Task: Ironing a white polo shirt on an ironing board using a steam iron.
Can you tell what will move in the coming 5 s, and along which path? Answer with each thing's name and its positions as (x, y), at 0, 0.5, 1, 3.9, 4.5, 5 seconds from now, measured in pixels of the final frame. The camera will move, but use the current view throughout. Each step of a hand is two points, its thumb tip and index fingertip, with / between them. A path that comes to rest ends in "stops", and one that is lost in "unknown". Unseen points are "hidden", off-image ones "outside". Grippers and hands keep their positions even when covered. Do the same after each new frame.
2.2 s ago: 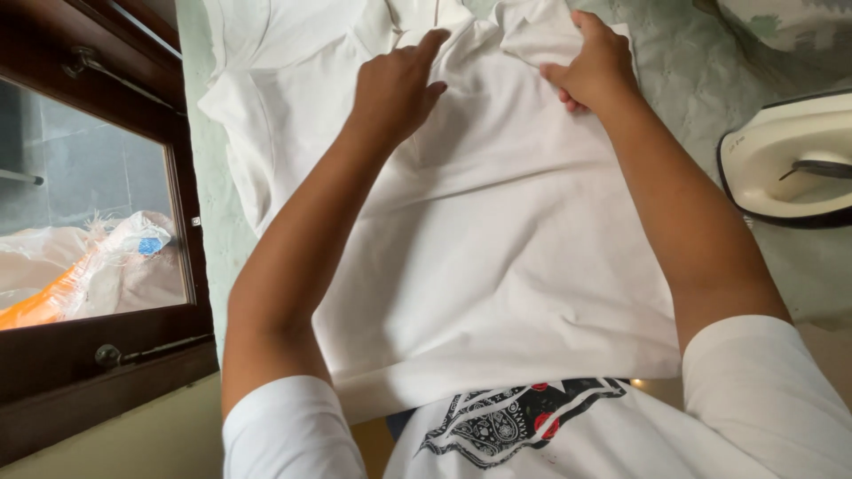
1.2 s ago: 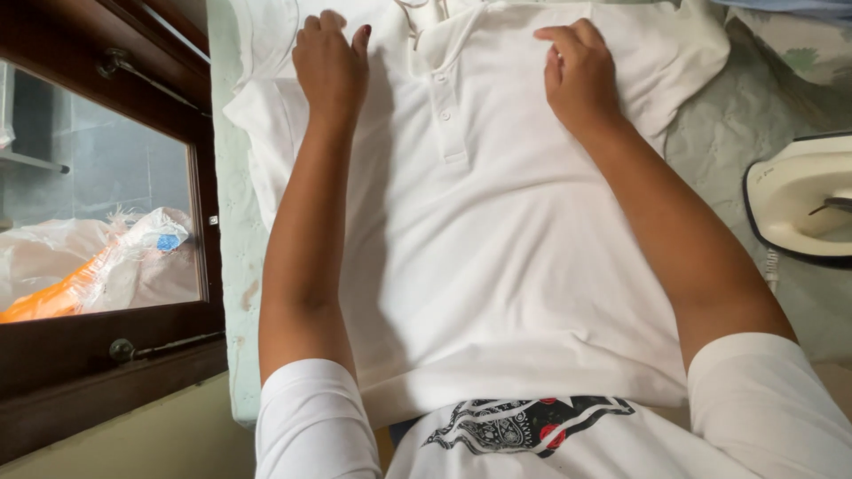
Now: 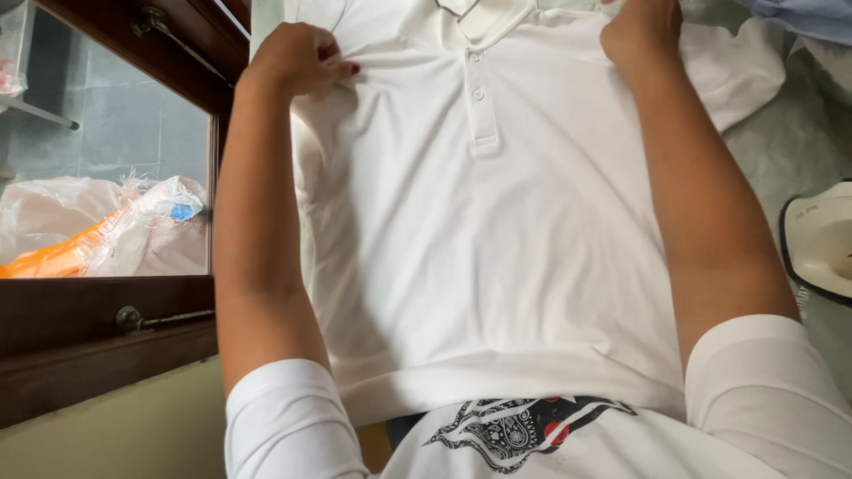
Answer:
white polo shirt: (490, 213) (488, 205) (490, 205) (494, 217) (466, 249) (466, 237)
cream and purple steam iron: (823, 242) (823, 242) (823, 242) (692, 175) (426, 167) (399, 127)
left hand: (357, 69)/(335, 71) (339, 41)/(305, 45) (303, 82)/(292, 87) (364, 166)/(352, 117) (270, 137)/(255, 143) (264, 137)/(250, 143)
right hand: (584, 13)/outside (626, 8)/(617, 3) (527, 54)/(505, 24) (694, 212)/(707, 166) (405, 131)/(384, 103) (364, 75)/(354, 65)

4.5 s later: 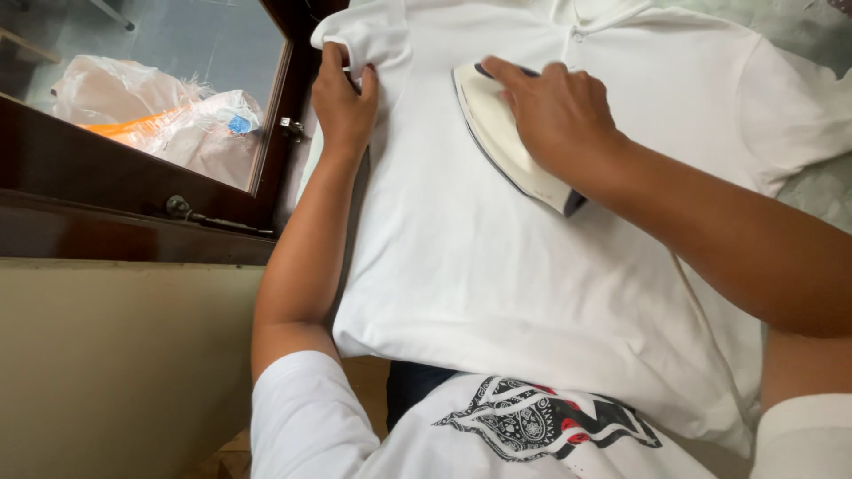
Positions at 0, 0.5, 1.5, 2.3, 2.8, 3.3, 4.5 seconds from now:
white polo shirt: (532, 226) (534, 214) (551, 246) (554, 196) (565, 197) (556, 199) (553, 197)
cream and purple steam iron: (513, 137) (492, 93) (469, 214) (659, 193) (702, 129) (774, 242) (706, 234)
left hand: (363, 72)/(348, 73) (355, 70)/(342, 72) (346, 66)/(335, 57) (347, 65)/(341, 51) (346, 66)/(351, 54) (379, 82)/(357, 107) (383, 93)/(360, 94)
right hand: (509, 93)/(493, 62) (480, 29)/(472, 18) (461, 189)/(409, 192) (661, 178)/(651, 129) (711, 77)/(706, 45) (790, 219)/(801, 175) (699, 213)/(701, 168)

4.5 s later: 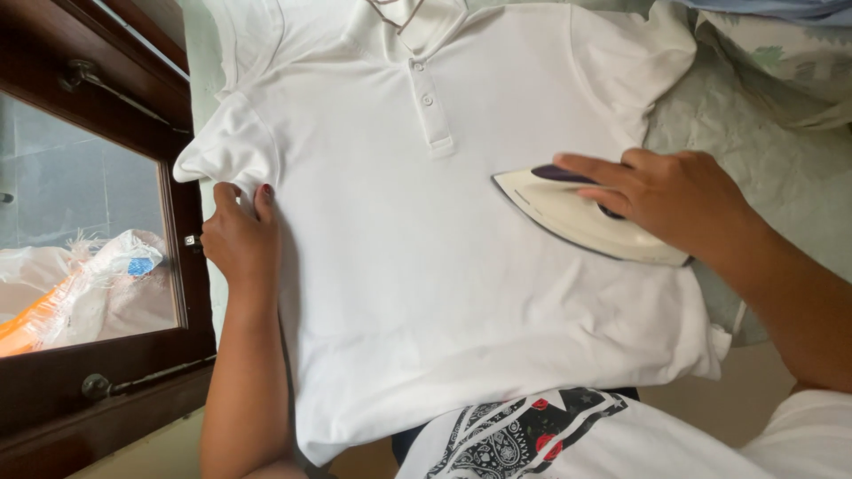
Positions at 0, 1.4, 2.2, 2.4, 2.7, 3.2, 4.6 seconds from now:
white polo shirt: (459, 220) (469, 226) (468, 242) (462, 209) (456, 211) (464, 213) (456, 213)
cream and purple steam iron: (592, 213) (549, 157) (474, 200) (510, 280) (566, 209) (546, 56) (536, 251)
left hand: (260, 188)/(237, 199) (268, 252)/(263, 264) (274, 252)/(264, 266) (273, 251)/(263, 265) (277, 251)/(268, 268) (274, 249)/(266, 266) (271, 262)/(258, 267)
right hand: (582, 190)/(564, 153) (522, 137)/(547, 110) (456, 219)/(453, 179) (498, 321)/(492, 279) (557, 192)/(586, 164) (538, 27)/outside (546, 242)/(507, 229)

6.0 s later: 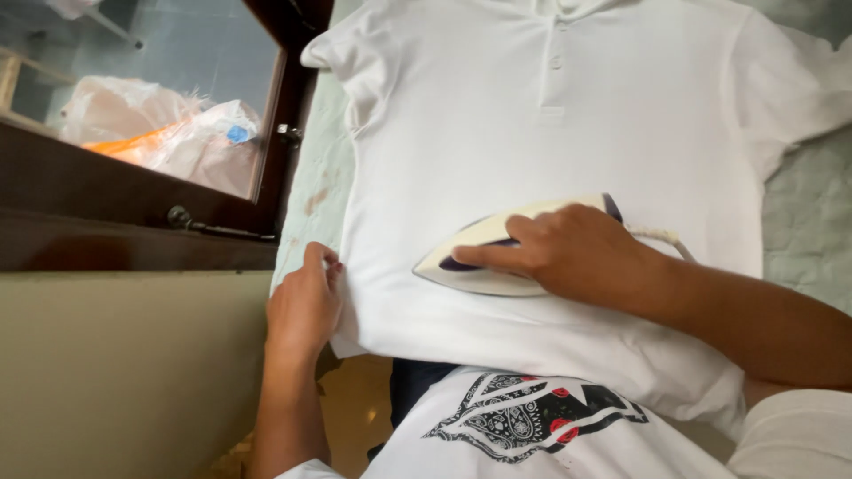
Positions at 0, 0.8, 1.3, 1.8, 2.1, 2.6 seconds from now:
white polo shirt: (546, 180) (561, 192) stops
cream and purple steam iron: (506, 253) (725, 90) (731, 294) (720, 162) (694, 281) outside
left hand: (337, 265)/(327, 267) (439, 133)/(445, 90) stops
right hand: (502, 257)/(462, 247) (726, 75)/(745, 46) (731, 297)/(724, 257) (710, 133)/(762, 129) (684, 276)/(734, 273) outside

